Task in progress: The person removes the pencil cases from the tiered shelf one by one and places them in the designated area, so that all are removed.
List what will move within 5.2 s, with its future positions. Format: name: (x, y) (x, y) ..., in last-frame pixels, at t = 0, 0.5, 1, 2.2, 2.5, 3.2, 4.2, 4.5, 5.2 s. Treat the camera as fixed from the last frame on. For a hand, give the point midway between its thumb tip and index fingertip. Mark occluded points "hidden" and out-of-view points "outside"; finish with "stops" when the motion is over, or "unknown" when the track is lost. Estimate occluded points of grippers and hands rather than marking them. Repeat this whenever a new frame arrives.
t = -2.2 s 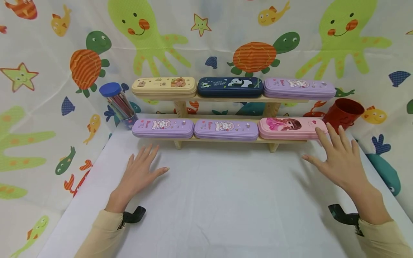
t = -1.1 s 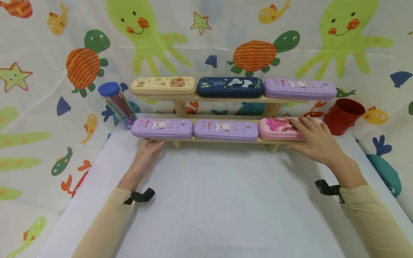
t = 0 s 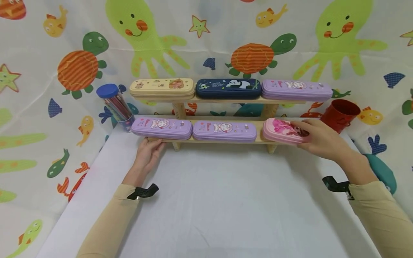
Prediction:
pink pencil case with girl picture: (297, 132) (323, 141) (355, 154) (374, 181) (374, 182) (379, 186) stops
right hand: (292, 134) (318, 142) (348, 152) (369, 180) (368, 180) (324, 151) (264, 131) (246, 130) (218, 135)

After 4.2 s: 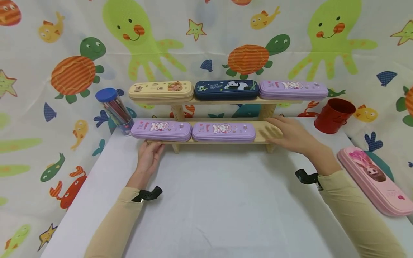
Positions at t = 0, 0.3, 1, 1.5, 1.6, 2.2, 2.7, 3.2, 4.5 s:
purple pencil case with bunny picture: (223, 132) (223, 132) (223, 132) (226, 133) (227, 133) (240, 139) (260, 141) (286, 144) (346, 172)
right hand: (263, 130) (245, 130) (217, 135) (221, 137) (221, 138) (236, 143) (256, 145) (282, 150) (339, 177)

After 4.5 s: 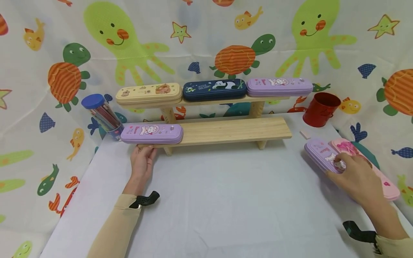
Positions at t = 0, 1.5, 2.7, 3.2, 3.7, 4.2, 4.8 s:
purple pencil case with bunny picture: (334, 164) (338, 174) stops
purple pencil case with bunny picture: (152, 133) (152, 133) (152, 133) (151, 133) (152, 132) (157, 133) (169, 136)
right hand: (328, 170) (291, 149) (197, 137) (169, 134) (156, 137) (158, 137) (167, 138)

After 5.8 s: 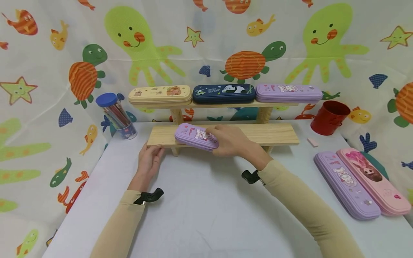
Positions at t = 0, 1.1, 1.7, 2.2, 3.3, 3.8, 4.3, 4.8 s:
purple pencil case with bunny picture: (204, 139) (248, 144) (278, 154) (301, 166) (323, 184) (323, 185) stops
right hand: (206, 142) (251, 151) (279, 161) (302, 175) (320, 193) (313, 187) (300, 158) (297, 119)

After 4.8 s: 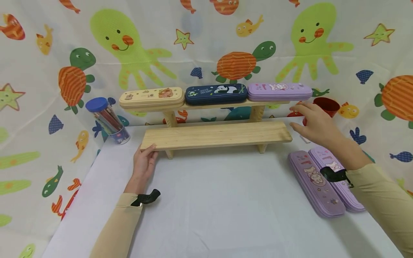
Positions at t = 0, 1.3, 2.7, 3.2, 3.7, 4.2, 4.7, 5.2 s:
purple pencil case with bunny picture: (279, 91) (280, 91) (290, 120) (285, 141) (282, 159) (281, 172) (285, 181) (289, 181)
right hand: (288, 117) (272, 92) (280, 115) (277, 138) (273, 154) (268, 164) (273, 171) (276, 171)

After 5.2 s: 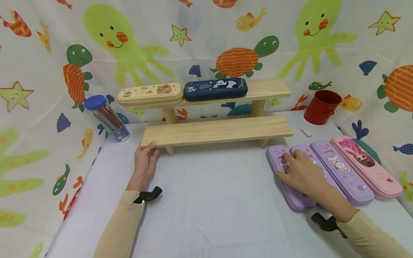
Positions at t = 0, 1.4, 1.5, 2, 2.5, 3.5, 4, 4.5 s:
navy pencil case with panda picture: (216, 88) (216, 88) (216, 88) (216, 88) (215, 89) (215, 89) (219, 93) (223, 99)
right hand: (277, 166) (262, 117) (260, 113) (245, 99) (226, 91) (212, 92) (212, 95) (216, 99)

